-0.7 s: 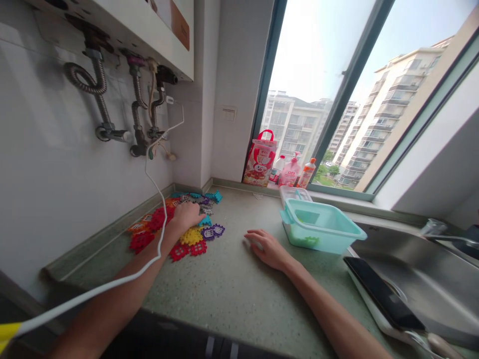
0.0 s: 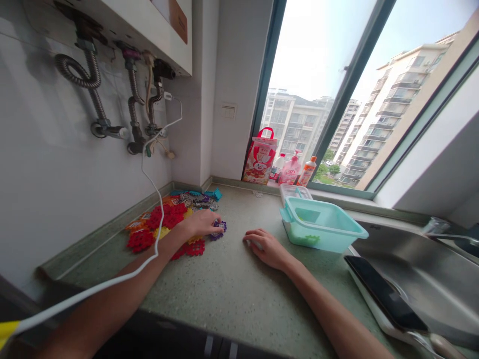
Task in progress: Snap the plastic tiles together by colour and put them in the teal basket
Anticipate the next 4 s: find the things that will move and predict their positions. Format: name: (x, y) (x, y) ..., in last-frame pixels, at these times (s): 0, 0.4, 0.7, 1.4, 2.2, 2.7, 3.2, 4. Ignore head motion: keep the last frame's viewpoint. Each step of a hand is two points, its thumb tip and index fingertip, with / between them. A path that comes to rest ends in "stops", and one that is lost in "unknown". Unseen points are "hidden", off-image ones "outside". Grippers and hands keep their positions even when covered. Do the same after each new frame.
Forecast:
purple tile stack: (218, 229) (237, 234) (238, 233) (240, 232) (241, 236) (246, 230) (252, 225) (237, 238)
left hand: (222, 231)/(218, 226) (228, 218)/(232, 216) (205, 202)/(205, 199) unknown
right hand: (251, 244)/(243, 241) (241, 252)/(236, 231) (239, 251)/(233, 235) (242, 250)/(236, 236) (244, 248)/(240, 238) (247, 235)/(246, 228) (251, 232)/(252, 226) (241, 246)/(238, 239)

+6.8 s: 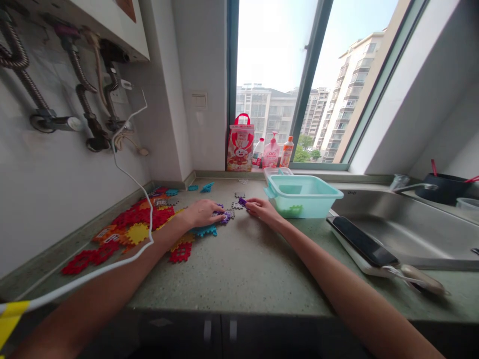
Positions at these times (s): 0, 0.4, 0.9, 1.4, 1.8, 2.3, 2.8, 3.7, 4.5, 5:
purple tile stack: (242, 201) (242, 202) (237, 211) (238, 215) (238, 216) (237, 220) (251, 199) (239, 221) (290, 190) hidden
small bunch of purple tiles: (226, 215) (234, 224) (228, 219) (226, 224) (231, 225) (233, 223) hidden hidden hidden hidden
left hand: (226, 218)/(226, 214) (231, 222)/(238, 220) (229, 224)/(234, 212) (226, 219)/(225, 216) (220, 222)/(225, 222) (226, 229)/(225, 226) (228, 229)/(232, 228) (212, 213)/(211, 214) (212, 213)/(212, 213) (177, 192)/(174, 191)
right hand: (243, 204)/(243, 205) (245, 205)/(244, 205) (241, 215)/(239, 209) (239, 223)/(236, 214) (242, 222)/(237, 214) (239, 229)/(236, 219) (252, 208)/(247, 200) (242, 230)/(235, 217) (285, 186)/(292, 184) (244, 214)/(241, 215)

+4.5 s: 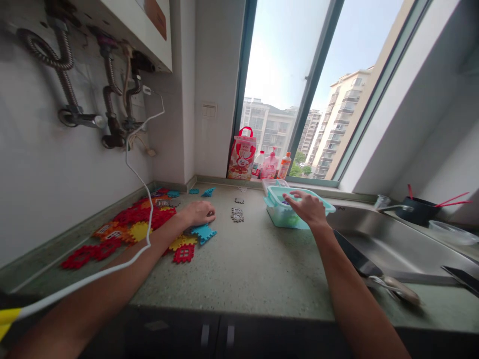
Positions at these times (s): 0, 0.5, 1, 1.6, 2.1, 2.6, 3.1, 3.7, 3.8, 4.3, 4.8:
purple plastic tile: hidden hidden hidden (206, 185) (260, 195) (285, 190) hidden hidden hidden hidden hidden
left hand: (213, 218)/(212, 217) (180, 194)/(176, 193) unknown
right hand: (284, 196)/(290, 195) (246, 220)/(243, 221) (247, 224)/(242, 225) (247, 219)/(242, 205) (265, 200)/(262, 198) (292, 193)/(290, 188) (264, 206)/(256, 200) (236, 231)/(231, 223) (235, 230)/(230, 223) (237, 225)/(231, 223) (245, 218)/(239, 219)

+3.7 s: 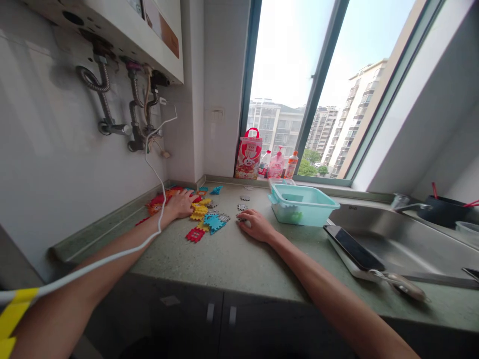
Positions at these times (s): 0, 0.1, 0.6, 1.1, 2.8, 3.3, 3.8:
left hand: (192, 208)/(198, 198) (192, 207)/(199, 198) (190, 204)/(201, 197) (210, 211)/(212, 204) unknown
right hand: (241, 224)/(236, 218) (241, 224)/(235, 217) (242, 219)/(236, 217) (249, 213)/(243, 214) unknown

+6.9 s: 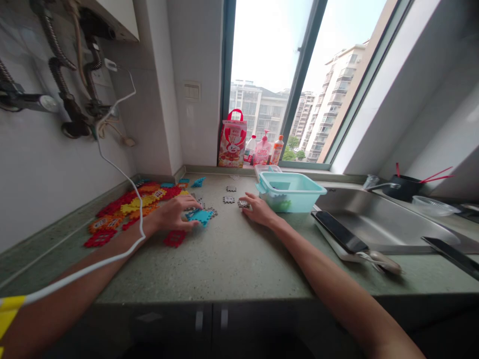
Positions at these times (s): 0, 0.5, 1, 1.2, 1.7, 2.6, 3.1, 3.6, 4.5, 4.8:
bunch of blue tiles: (201, 216) (224, 229) (225, 233) (226, 232) (230, 224) (229, 224) (229, 224) (229, 225) (244, 194) (285, 180)
left hand: (197, 224)/(203, 212) (227, 220)/(212, 227) (214, 238)/(219, 233) (221, 241)/(221, 237) (224, 229)/(225, 229) (224, 226)/(224, 223) (224, 223)/(225, 221) (224, 223)/(225, 220) (194, 198)/(194, 196) (197, 202)/(196, 200)
right hand: (244, 210)/(239, 201) (241, 218)/(227, 216) (232, 230)/(228, 226) (232, 227)/(228, 224) (233, 219)/(236, 224) (234, 221)/(232, 222) (234, 223)/(232, 223) (236, 222)/(232, 220) (247, 202)/(243, 183) (282, 183)/(288, 173)

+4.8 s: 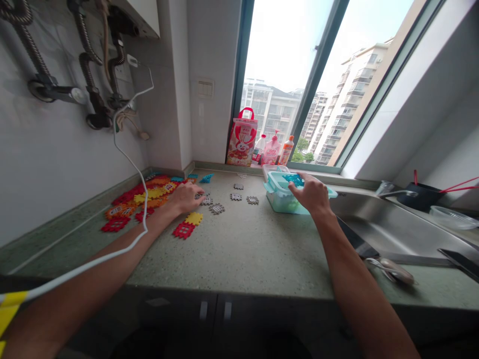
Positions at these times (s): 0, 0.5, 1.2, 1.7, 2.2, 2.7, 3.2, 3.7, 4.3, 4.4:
bunch of blue tiles: (206, 178) (206, 178) (208, 175) (203, 178) (203, 175) (221, 174) (239, 222) (232, 223) stops
left hand: (205, 197)/(204, 195) (206, 198)/(205, 195) (208, 182)/(208, 179) (199, 185)/(203, 181) (203, 185)/(205, 180) (221, 184)/(223, 177) (228, 217)/(231, 219) (228, 220)/(233, 217) (228, 215)/(231, 218) (228, 216)/(232, 218)
right hand: (292, 183)/(298, 174) (286, 185)/(291, 184) (255, 203)/(249, 202) (254, 205)/(247, 203) (252, 205)/(244, 202) (255, 203)/(249, 199) (245, 219)/(245, 221) (243, 225)/(238, 223) (241, 227)/(242, 226) (240, 227)/(241, 226)

